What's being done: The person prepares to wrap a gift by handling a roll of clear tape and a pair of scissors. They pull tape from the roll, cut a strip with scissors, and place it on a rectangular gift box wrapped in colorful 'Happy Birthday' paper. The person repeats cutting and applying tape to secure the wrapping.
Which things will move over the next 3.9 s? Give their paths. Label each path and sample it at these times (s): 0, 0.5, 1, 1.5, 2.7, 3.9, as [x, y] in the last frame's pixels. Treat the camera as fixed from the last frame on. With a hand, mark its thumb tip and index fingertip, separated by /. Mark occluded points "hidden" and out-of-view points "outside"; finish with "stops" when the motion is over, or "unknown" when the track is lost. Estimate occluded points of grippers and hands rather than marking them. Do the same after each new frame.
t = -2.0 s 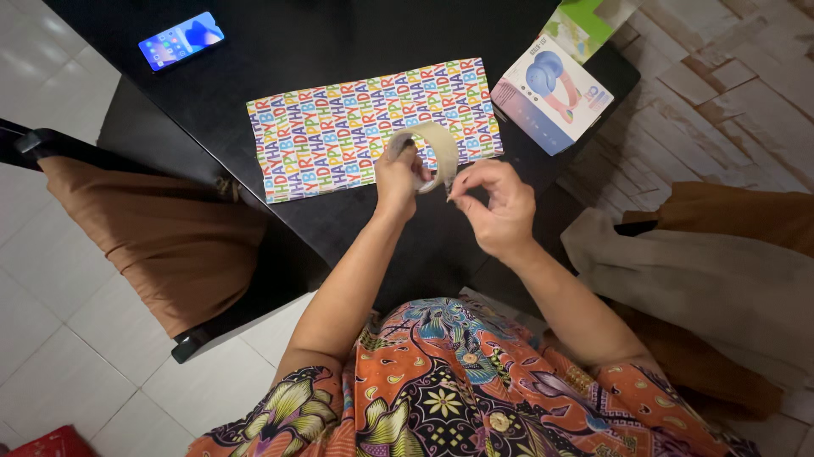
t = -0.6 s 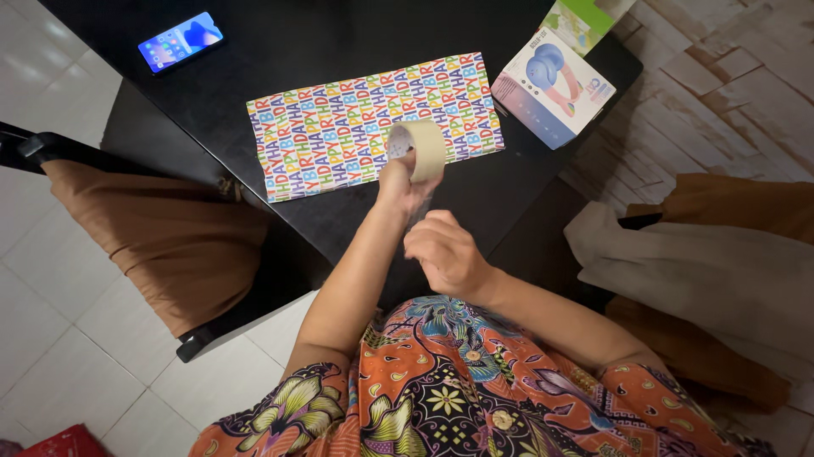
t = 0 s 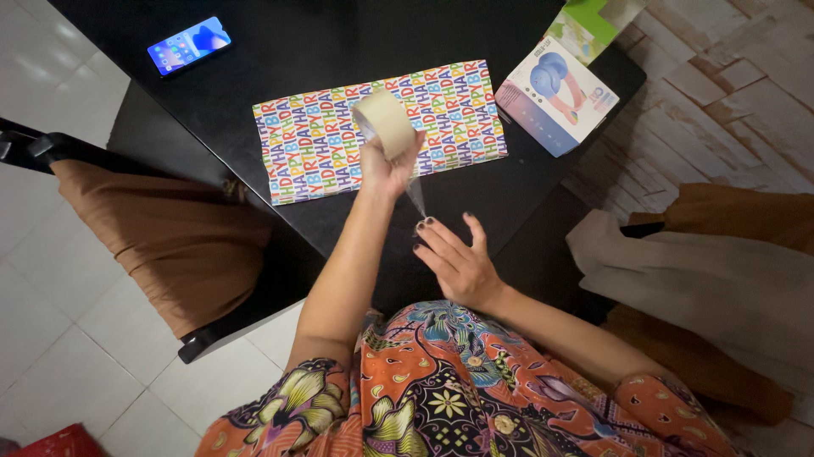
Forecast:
roll of clear tape: [383, 123] [387, 110] [387, 112] [439, 156] [445, 190] [441, 189]
left hand: [387, 130]/[398, 118] [397, 105]/[410, 105] [393, 107]/[405, 111] [430, 150]/[448, 158] [440, 177]/[444, 193] [440, 178]/[445, 193]
right hand: [436, 255]/[419, 247] [459, 242]/[431, 229] [460, 242]/[428, 224] [458, 165]/[436, 129] [463, 180]/[460, 177] [463, 184]/[458, 177]

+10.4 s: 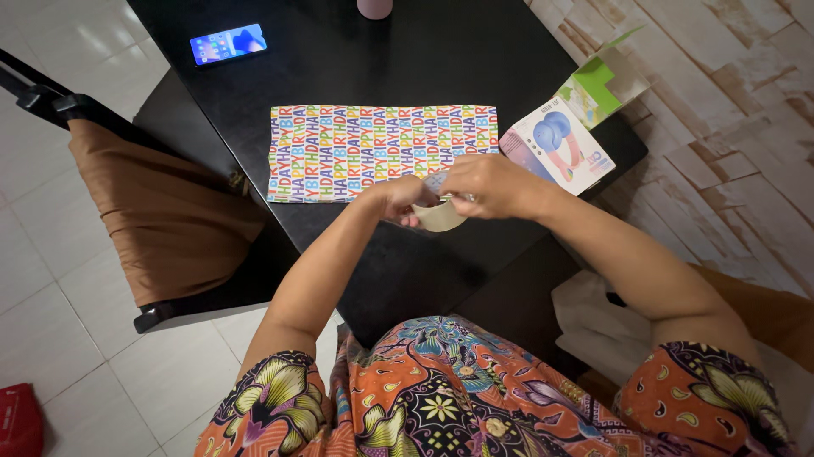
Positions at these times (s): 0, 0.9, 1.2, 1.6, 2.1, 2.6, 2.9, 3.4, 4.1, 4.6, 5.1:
left hand: [433, 202]/[436, 214] [428, 194]/[434, 202] [426, 190]/[433, 203] [427, 194]/[425, 205] [427, 193]/[429, 201] [427, 194]/[427, 206] [428, 193]/[429, 204] [431, 194]/[436, 205] [439, 201]/[443, 201] [440, 208]/[453, 204] [435, 203]/[439, 205]
right hand: [456, 199]/[450, 194] [461, 176]/[461, 173] [454, 190]/[453, 183] [456, 203]/[452, 197] [454, 197]/[451, 188] [455, 200]/[453, 198] [456, 201]/[459, 195] [470, 179]/[466, 178] [482, 158]/[482, 162] [486, 156]/[485, 157] [497, 152]/[492, 154]

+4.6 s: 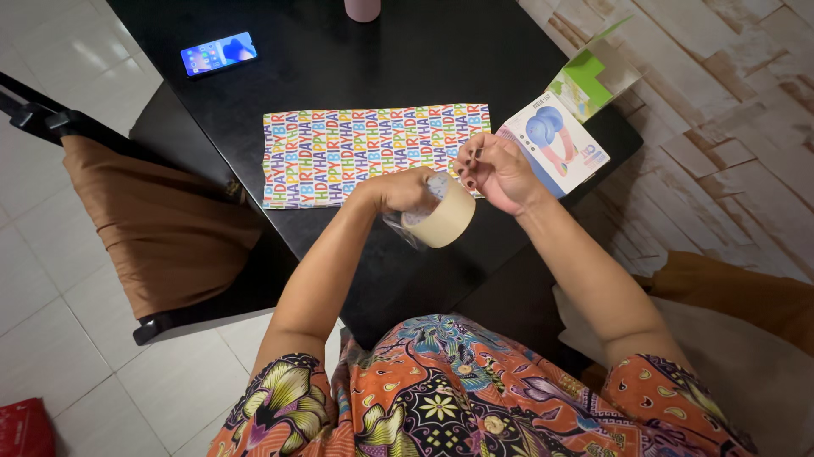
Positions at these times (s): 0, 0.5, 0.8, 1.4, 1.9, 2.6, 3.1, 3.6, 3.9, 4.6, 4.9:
roll of clear tape: [439, 211] [432, 204] [435, 204] [444, 220] [443, 197] [440, 213] [435, 227] [430, 245] [419, 246] stops
small scrap of clear tape: [462, 170] [458, 174] [465, 176] [479, 157] [486, 146] [506, 123] [509, 113] [483, 148] [475, 158] [455, 178] [455, 189]
left hand: [435, 208]/[448, 204] [429, 204]/[434, 205] [431, 204]/[437, 202] [440, 212]/[466, 202] [439, 193]/[443, 174] [441, 197]/[466, 186] [424, 214]/[428, 210] [421, 235]/[418, 229] [428, 212]/[429, 214] [448, 183]/[448, 175] [453, 191]/[454, 183]
right hand: [478, 155]/[477, 156] [488, 151]/[483, 153] [471, 168]/[485, 149] [482, 143]/[500, 117] [491, 131]/[512, 102] [516, 104]/[531, 77] [542, 92]/[551, 71] [523, 120]/[509, 119] [507, 133]/[499, 131] [467, 162]/[465, 154] [456, 182]/[458, 180]

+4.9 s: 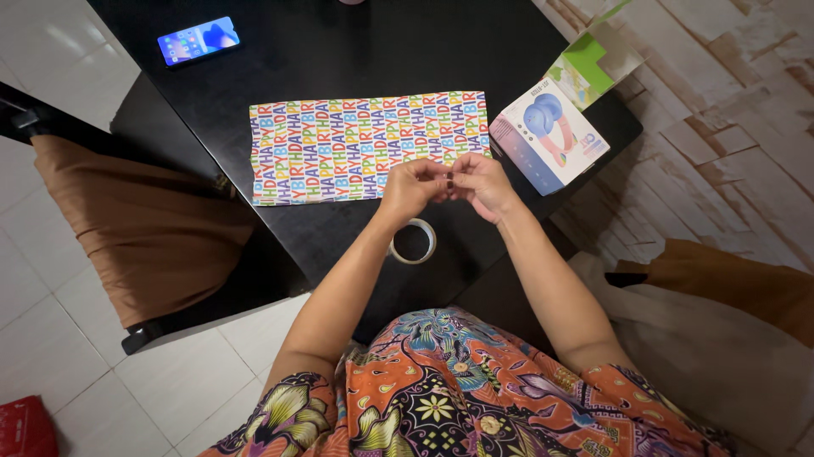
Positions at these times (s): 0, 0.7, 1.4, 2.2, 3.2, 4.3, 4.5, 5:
roll of clear tape: [412, 241] [412, 241] [412, 241] [412, 241] [412, 241] [431, 225] [437, 223] [442, 222]
small scrap of clear tape: [449, 180] [433, 170] [433, 165] [424, 149] [495, 80] stops
left hand: [447, 183]/[448, 174] [430, 165]/[422, 164] [424, 161]/[418, 165] [418, 149]/[419, 150] [360, 248]/[377, 222] [396, 202]/[408, 195] [401, 202]/[409, 201] [394, 196]/[395, 195]
right hand: [450, 173]/[452, 171] [435, 175]/[436, 157] [438, 171]/[436, 167] [431, 160]/[428, 153] [519, 69]/[519, 63] [441, 228]/[434, 217] [445, 224]/[437, 215] [450, 224]/[443, 215]

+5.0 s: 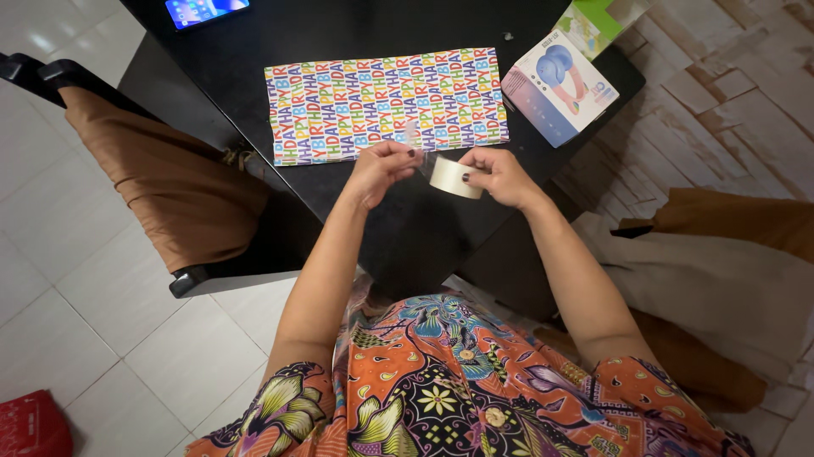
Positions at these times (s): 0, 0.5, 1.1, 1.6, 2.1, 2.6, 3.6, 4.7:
roll of clear tape: [458, 178] [457, 181] [456, 180] [462, 180] [467, 177] [488, 165] stops
headphone box with green flap: [560, 89] [560, 89] [560, 89] [560, 89] [560, 89] [560, 89] [580, 81] [570, 88]
scissors with dark blue handles: hidden hidden hidden hidden hidden [531, 71] [531, 71] [459, 134]
left hand: [409, 153]/[409, 152] [408, 167]/[416, 151] [389, 150]/[387, 135] [387, 145]/[384, 144] [394, 164]/[387, 163] [408, 178]/[410, 174] [419, 175]/[421, 171] [438, 159]/[442, 165]
right hand: [466, 179]/[459, 171] [464, 182]/[457, 175] [465, 182]/[460, 175] [470, 184]/[463, 177] [466, 192]/[464, 181] [509, 126]/[509, 119] [515, 113]/[516, 110] [451, 163]/[449, 144]

